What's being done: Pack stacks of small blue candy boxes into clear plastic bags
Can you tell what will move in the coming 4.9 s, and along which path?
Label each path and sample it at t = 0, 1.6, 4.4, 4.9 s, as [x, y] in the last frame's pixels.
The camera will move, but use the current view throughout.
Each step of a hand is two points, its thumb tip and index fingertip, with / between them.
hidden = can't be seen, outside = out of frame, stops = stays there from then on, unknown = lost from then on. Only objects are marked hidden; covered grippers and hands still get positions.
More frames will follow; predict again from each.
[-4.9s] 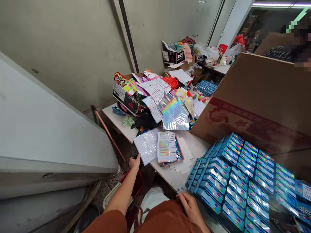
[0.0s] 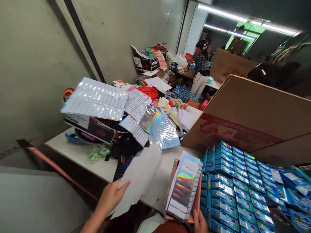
bunch of white paper sheets: [138, 178] [174, 187] hidden hidden
left hand: [130, 180]/[130, 180] [160, 198]/[157, 190] unknown
right hand: [193, 207]/[190, 207] [192, 204]/[186, 191] outside outside

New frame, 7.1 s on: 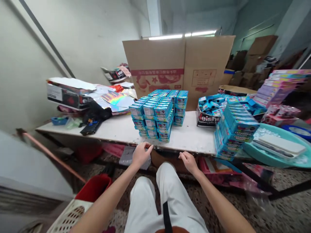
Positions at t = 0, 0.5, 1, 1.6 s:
left hand: [152, 146]/[150, 147] [168, 120]/[153, 119] [169, 118]/[154, 120] [170, 116]/[155, 115]
right hand: [181, 153]/[180, 159] [179, 122]/[176, 127] [181, 121]/[178, 126] [181, 121]/[179, 126]

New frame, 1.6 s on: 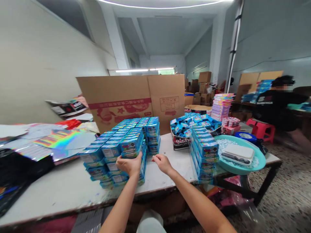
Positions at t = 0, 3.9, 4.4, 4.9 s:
pack of blue candy boxes: [132, 142] outside stops

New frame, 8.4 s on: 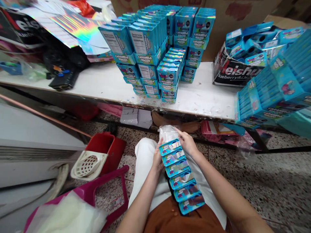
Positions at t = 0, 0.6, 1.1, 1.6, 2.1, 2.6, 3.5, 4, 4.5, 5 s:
pack of blue candy boxes: [181, 176] [177, 169] [178, 165] [179, 162] [179, 162] [177, 161] [181, 160] [183, 162] [179, 160] [185, 164]
clear plastic bag: [169, 134] [168, 133] [168, 132] [168, 128] [168, 126] [169, 129] [169, 128] [174, 134] [177, 144] [183, 155]
left hand: [167, 144]/[166, 140] [157, 148]/[157, 146] [160, 138]/[161, 137] [162, 137]/[163, 137] [163, 150]/[164, 145] [163, 149]/[162, 145] [168, 148]/[169, 150] [170, 157]/[170, 162] [173, 166]/[174, 167] [175, 182]/[175, 186]
right hand: [179, 139]/[175, 130] [183, 140]/[180, 140] [178, 135]/[176, 136] [178, 132]/[176, 133] [183, 147]/[180, 144] [182, 144]/[180, 142] [184, 138]/[185, 143] [189, 151]/[193, 158] [194, 154]/[197, 159] [202, 171]/[203, 177]

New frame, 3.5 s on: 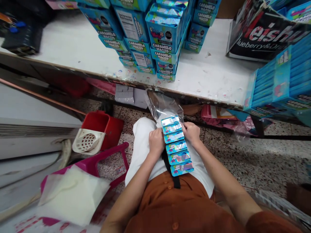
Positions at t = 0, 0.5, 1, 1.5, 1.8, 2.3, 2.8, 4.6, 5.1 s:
pack of blue candy boxes: [176, 146] [177, 147] [174, 147] [181, 153] [183, 154] [185, 162] [187, 164] [134, 136] [55, 36]
clear plastic bag: [165, 111] [171, 119] [172, 130] [178, 144] [182, 146] [184, 155] [186, 161] [133, 135] [55, 36]
left hand: [163, 134]/[164, 135] [164, 143]/[164, 148] [167, 153]/[168, 154] [168, 169]/[168, 171] [172, 169]/[170, 170] [172, 184]/[169, 189] [171, 197]/[168, 201] [126, 146]/[131, 130] [50, 32]/[65, 47]
right hand: [181, 124]/[182, 129] [186, 138]/[188, 145] [190, 143]/[192, 147] [196, 160]/[196, 165] [198, 160]/[197, 160] [200, 174]/[202, 174] [200, 194]/[201, 191] [150, 123]/[146, 112] unknown

